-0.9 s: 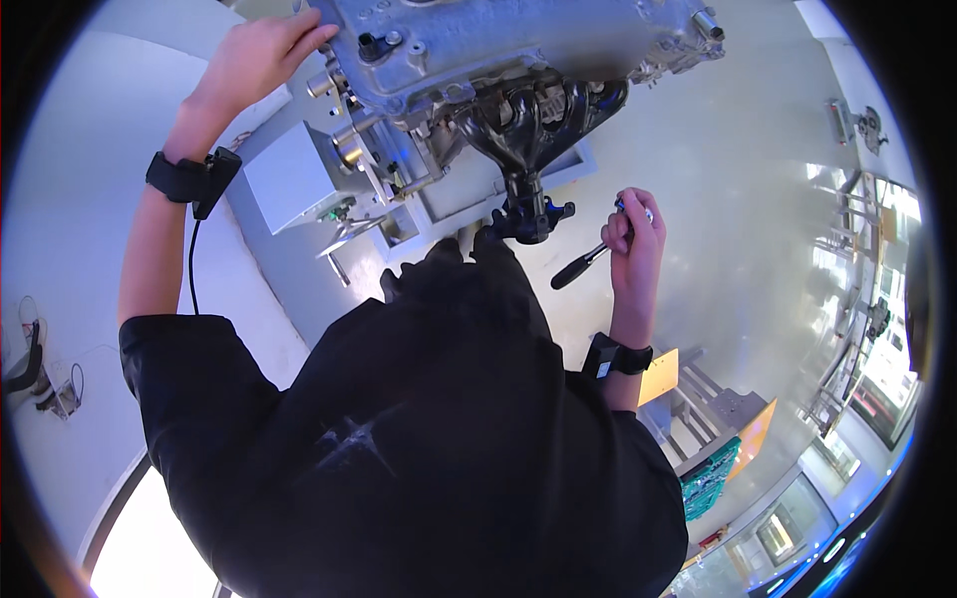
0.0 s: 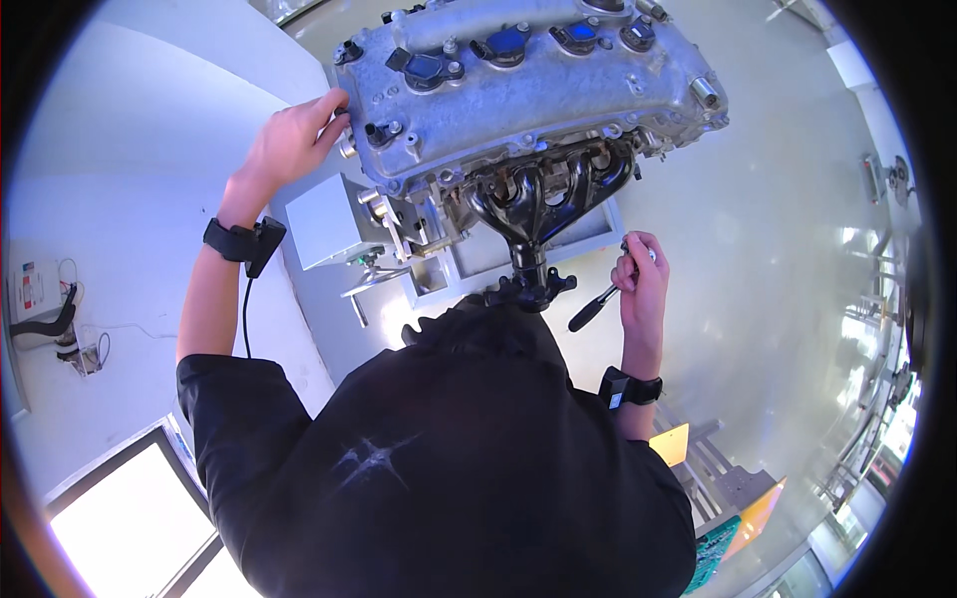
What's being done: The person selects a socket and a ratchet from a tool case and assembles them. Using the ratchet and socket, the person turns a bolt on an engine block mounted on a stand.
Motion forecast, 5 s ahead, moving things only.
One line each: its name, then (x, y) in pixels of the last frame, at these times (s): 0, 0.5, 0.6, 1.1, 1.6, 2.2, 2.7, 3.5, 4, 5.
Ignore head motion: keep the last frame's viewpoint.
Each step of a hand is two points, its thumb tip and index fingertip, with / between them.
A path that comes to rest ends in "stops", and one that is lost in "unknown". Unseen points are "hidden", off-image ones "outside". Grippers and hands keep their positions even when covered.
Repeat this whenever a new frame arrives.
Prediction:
ratchet wrench with black handle and socket: (594, 334) (601, 339) (588, 367) (539, 485) (530, 533) (520, 546) (545, 497) (569, 488) (552, 552) (560, 594)
left hand: (347, 114)/(338, 109) (314, 116)/(334, 143) (365, 192)/(376, 213) (489, 346)/(472, 353) (529, 401)/(516, 403) (600, 349)/(595, 343) (624, 322)/(621, 316) (660, 341)/(653, 341) (654, 483)/(653, 482) (596, 582)/(597, 584)

